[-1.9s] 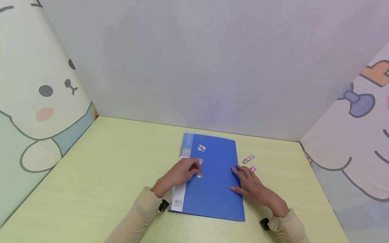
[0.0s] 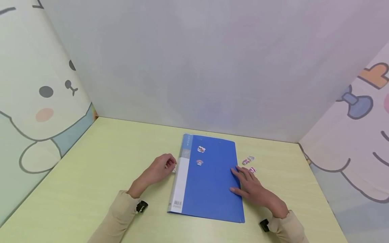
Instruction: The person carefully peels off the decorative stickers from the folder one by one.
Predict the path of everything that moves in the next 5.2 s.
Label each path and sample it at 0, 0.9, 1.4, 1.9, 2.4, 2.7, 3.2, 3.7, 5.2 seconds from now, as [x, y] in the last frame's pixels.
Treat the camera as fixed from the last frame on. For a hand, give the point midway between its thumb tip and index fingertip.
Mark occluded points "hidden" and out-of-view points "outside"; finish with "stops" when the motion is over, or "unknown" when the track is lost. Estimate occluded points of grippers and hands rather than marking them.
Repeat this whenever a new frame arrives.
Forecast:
pink and white cartoon sticker: [174, 169] [164, 172] [164, 171] hidden hidden hidden hidden hidden [164, 170]
left hand: [173, 167] [163, 171] [163, 171] [167, 167] [177, 162] [181, 161] [189, 162] [194, 163] [201, 164]

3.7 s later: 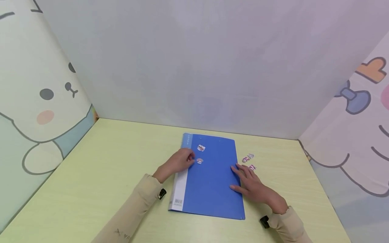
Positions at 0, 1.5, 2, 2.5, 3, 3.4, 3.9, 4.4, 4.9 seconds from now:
round pale pink cartoon sticker: [199, 161] [200, 160] [200, 161] [199, 161] [197, 160] [194, 159] [188, 157] [181, 155] [175, 156]
left hand: [194, 162] [201, 163] [200, 163] [200, 161] [196, 159] [193, 158] [187, 156] [179, 155] [173, 156]

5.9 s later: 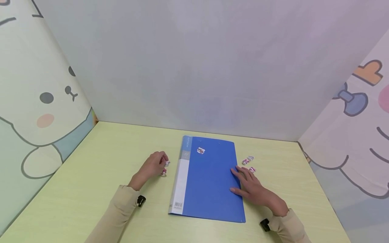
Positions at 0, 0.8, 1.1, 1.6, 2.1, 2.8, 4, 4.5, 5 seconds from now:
left hand: [164, 164] [169, 160] [173, 157] [182, 153] [188, 153] [194, 153] [201, 151] stops

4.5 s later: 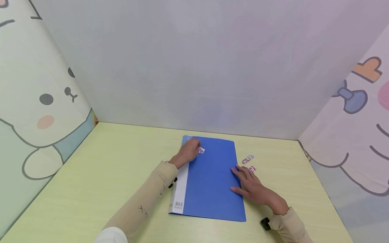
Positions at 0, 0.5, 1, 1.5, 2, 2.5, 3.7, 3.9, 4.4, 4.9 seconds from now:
purple and white cartoon sticker: [201, 150] [201, 150] [198, 149] [190, 148] [184, 147] [177, 147] [168, 151] stops
left hand: [199, 149] [198, 149] [196, 147] [188, 147] [183, 146] [176, 146] [168, 152] [168, 152] [168, 153] [174, 158]

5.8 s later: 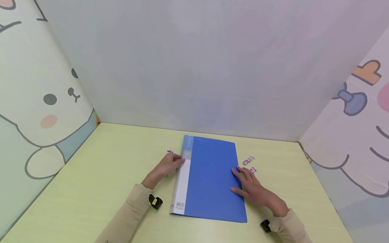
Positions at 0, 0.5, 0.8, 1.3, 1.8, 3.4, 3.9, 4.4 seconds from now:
blue plastic folder: [210, 178] [212, 177] [213, 175] [215, 174] [220, 174] [222, 179] [219, 179] [214, 177]
left hand: [182, 161] [182, 157] [185, 153] [192, 149] [203, 151] [228, 177] [228, 180] [225, 183]
right hand: [234, 181] [233, 181] [231, 180] [227, 178] [224, 175] unknown

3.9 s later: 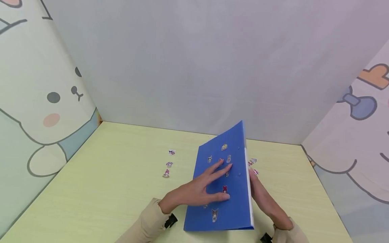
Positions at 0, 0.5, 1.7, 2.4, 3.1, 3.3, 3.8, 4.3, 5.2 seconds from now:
blue plastic folder: [221, 181] [216, 179] [211, 179] stops
left hand: [230, 182] [227, 185] [208, 182] [195, 189] [192, 193] [191, 194] unknown

